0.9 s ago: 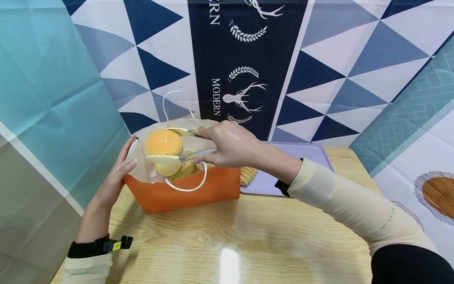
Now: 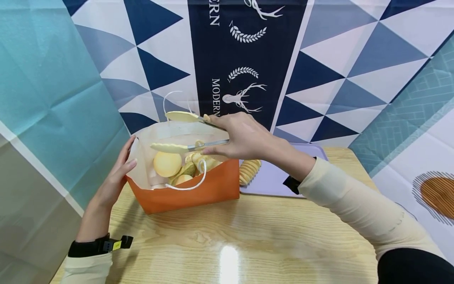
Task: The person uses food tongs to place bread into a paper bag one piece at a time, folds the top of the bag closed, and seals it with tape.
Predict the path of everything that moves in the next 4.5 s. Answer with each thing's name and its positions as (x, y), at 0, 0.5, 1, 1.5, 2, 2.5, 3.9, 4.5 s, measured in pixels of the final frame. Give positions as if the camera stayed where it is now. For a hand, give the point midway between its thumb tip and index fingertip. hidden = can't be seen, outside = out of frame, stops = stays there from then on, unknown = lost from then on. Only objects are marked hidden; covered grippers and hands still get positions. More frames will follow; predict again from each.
food tongs with cream tips: (199, 133) (222, 127) (253, 120) (275, 123) (286, 130) (284, 148) (277, 166) (273, 166)
right hand: (211, 134) (236, 127) (265, 122) (287, 125) (296, 132) (293, 149) (288, 171) (285, 170)

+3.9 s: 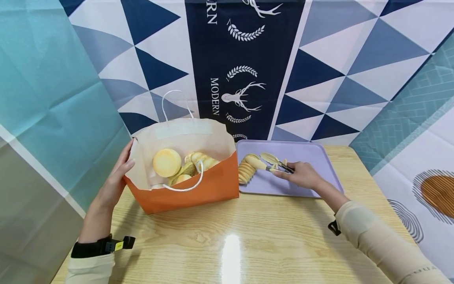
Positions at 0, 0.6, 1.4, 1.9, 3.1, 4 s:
food tongs with cream tips: (277, 166) (273, 165) (276, 164) (282, 157) (288, 126) (264, 107)
ridged oblong bread roll: (247, 170) (247, 168) (247, 167) (252, 158) (252, 125) (223, 109)
right hand: (287, 170) (285, 169) (287, 166) (293, 162) (302, 130) (277, 109)

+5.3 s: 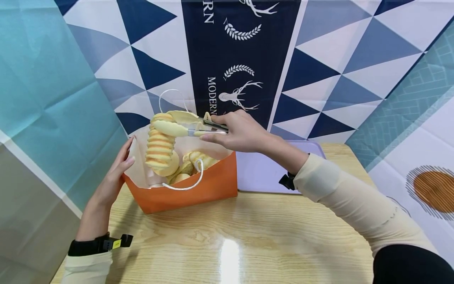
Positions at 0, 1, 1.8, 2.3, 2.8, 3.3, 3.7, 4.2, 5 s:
food tongs with cream tips: (198, 126) (204, 126) (244, 117) (283, 115) (312, 123) (340, 137) (345, 148) (350, 163) (350, 168)
ridged oblong bread roll: (161, 143) (151, 179) stops
right hand: (213, 127) (218, 127) (255, 119) (292, 118) (320, 131) (349, 138) (358, 148) (361, 165) (361, 175)

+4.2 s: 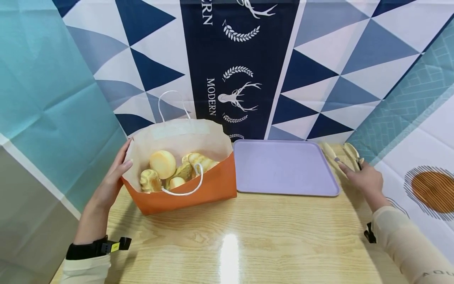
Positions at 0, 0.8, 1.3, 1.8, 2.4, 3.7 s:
ridged oblong bread roll: (150, 181) (150, 181) (150, 181) (150, 181) (150, 181) (156, 143)
orange paper bag: (181, 168) (181, 168) (181, 168) (180, 169) (181, 168) (178, 143)
left hand: (138, 148) (137, 148) (134, 148) (144, 170) (158, 185) (164, 154)
right hand: (359, 165) (359, 175) (353, 150) (267, 153) (235, 169) (224, 145)

